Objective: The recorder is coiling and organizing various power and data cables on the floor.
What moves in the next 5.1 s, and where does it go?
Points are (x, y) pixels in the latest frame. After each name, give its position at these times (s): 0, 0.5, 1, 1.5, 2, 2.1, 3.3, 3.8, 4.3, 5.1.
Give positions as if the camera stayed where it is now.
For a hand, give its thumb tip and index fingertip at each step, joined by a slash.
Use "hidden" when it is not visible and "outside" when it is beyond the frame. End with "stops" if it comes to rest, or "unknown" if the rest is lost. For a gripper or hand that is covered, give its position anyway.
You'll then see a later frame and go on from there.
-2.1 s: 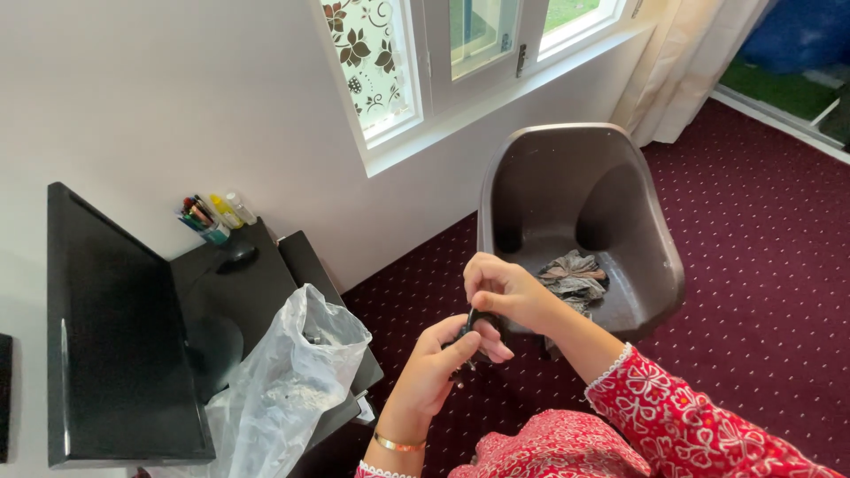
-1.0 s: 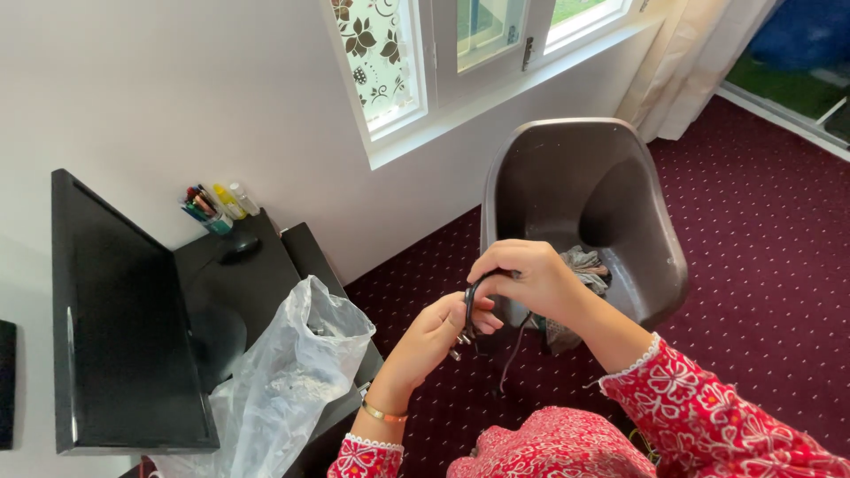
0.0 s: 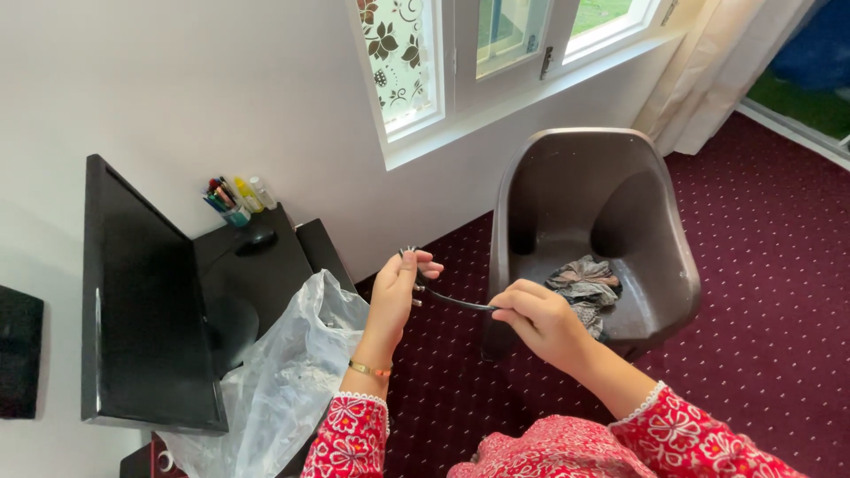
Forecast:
black power cable: (417, 278) (470, 309) (445, 293) (385, 248) (426, 279) (443, 291) (391, 248) (425, 273) (472, 307) (424, 261)
left hand: (404, 249)/(426, 256) (457, 286)/(482, 310) (441, 271)/(469, 290) (367, 221)/(400, 229) (412, 249)/(438, 265) (431, 260)/(454, 281) (374, 222)/(412, 233) (406, 242)/(433, 258) (475, 289)/(493, 315) (423, 238)/(447, 246)
right hand: (496, 315)/(496, 307) (486, 261)/(484, 259) (476, 300)/(471, 292) (464, 338)/(459, 317) (491, 291)/(488, 282) (492, 271)/(491, 264) (470, 316)/(470, 303) (488, 306)/(488, 293) (487, 266)/(487, 263) (500, 313)/(491, 303)

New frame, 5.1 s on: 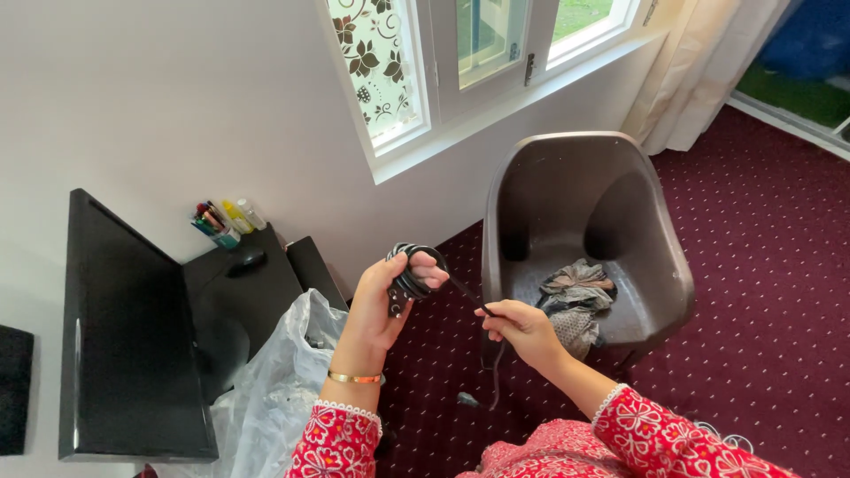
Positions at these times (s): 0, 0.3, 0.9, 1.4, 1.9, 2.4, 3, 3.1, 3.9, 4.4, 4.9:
black power cable: (409, 275) (417, 265) (501, 257) (542, 268) (494, 255) (425, 225) (470, 242) (484, 249) (520, 278) (517, 269) (523, 263)
left hand: (403, 254)/(429, 261) (409, 240)/(433, 246) (496, 236)/(512, 252) (564, 271)/(568, 279) (509, 246)/(528, 247) (425, 206)/(442, 204) (473, 230)/(479, 242) (488, 239)/(492, 256) (531, 272)/(548, 287) (513, 261)/(535, 270) (476, 243)/(516, 252)
right hand: (490, 322)/(481, 313) (511, 326)/(496, 319) (557, 295)/(555, 279) (549, 249)/(539, 243) (513, 273)/(511, 265) (509, 293)/(504, 281) (531, 260)/(533, 250) (528, 251)/(532, 242) (519, 247)/(507, 257) (546, 248)/(521, 263) (539, 241)/(520, 259)

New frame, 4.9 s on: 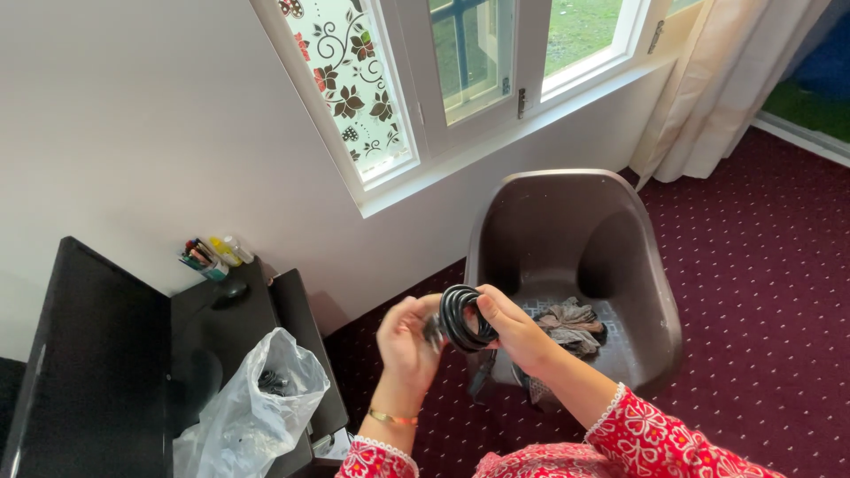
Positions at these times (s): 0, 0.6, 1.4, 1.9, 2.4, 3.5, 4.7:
black power cable: (465, 317) (454, 326) (432, 373) (416, 389) (410, 389) (416, 389) (415, 377)
left hand: (417, 296)/(457, 307) (451, 320)/(449, 321) (423, 371)/(420, 370) (409, 388)/(410, 381) (395, 389)/(399, 387) (408, 389)/(408, 384) (405, 367)/(406, 373)
right hand: (482, 296)/(467, 311) (484, 305)/(462, 315) (469, 319)/(461, 322) (454, 338)/(443, 342) (443, 337)/(436, 346) (427, 370)/(418, 369) (436, 357)/(431, 358)

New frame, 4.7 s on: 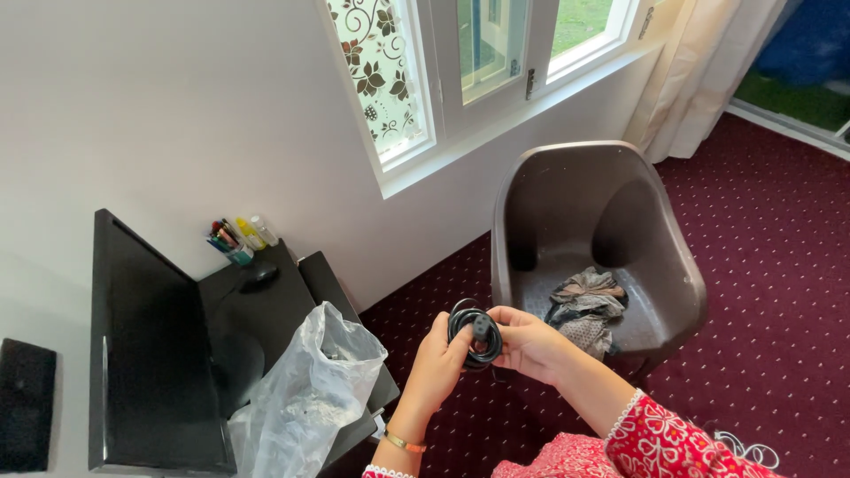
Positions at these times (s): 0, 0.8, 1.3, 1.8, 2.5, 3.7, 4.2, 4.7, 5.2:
black power cable: (474, 337) (475, 329) (480, 324) (473, 319) (473, 331) (482, 342) (489, 341) stops
left hand: (469, 325)/(467, 332) (470, 321)/(463, 335) (477, 321)/(472, 331) (474, 318)/(473, 324) (471, 330)/(459, 325) (475, 332)/(478, 329) (477, 326)/(484, 328) (480, 327)/(483, 328) (483, 334)/(480, 327)
right hand: (490, 318)/(484, 320) (475, 354)/(476, 331) (479, 347)/(483, 298) (482, 343)/(480, 330) (550, 256)/(538, 259) (507, 316)/(497, 314) (501, 329)/(489, 322) (500, 324)/(495, 317) (509, 316)/(493, 321)

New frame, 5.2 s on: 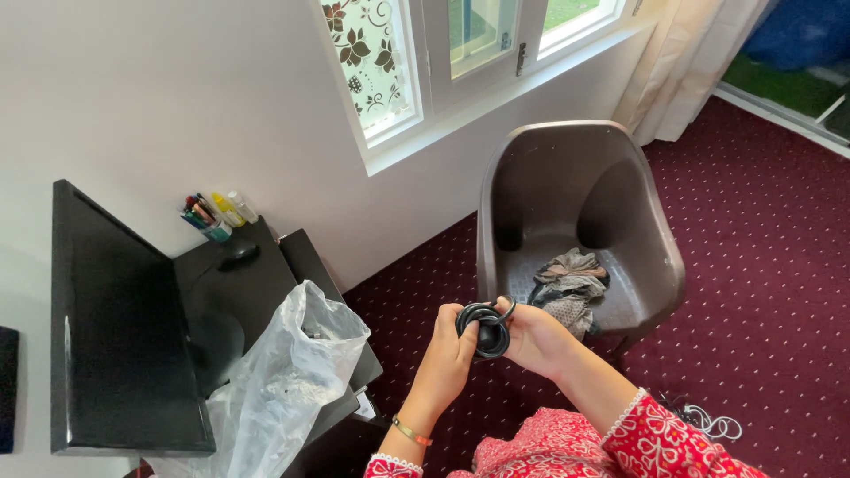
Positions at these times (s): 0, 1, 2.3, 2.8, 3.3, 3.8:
right hand: (499, 303)/(483, 308) (505, 337)/(490, 319) (499, 320)/(486, 317) (500, 322)/(485, 321) (491, 334)/(482, 335) (498, 311)/(478, 317)

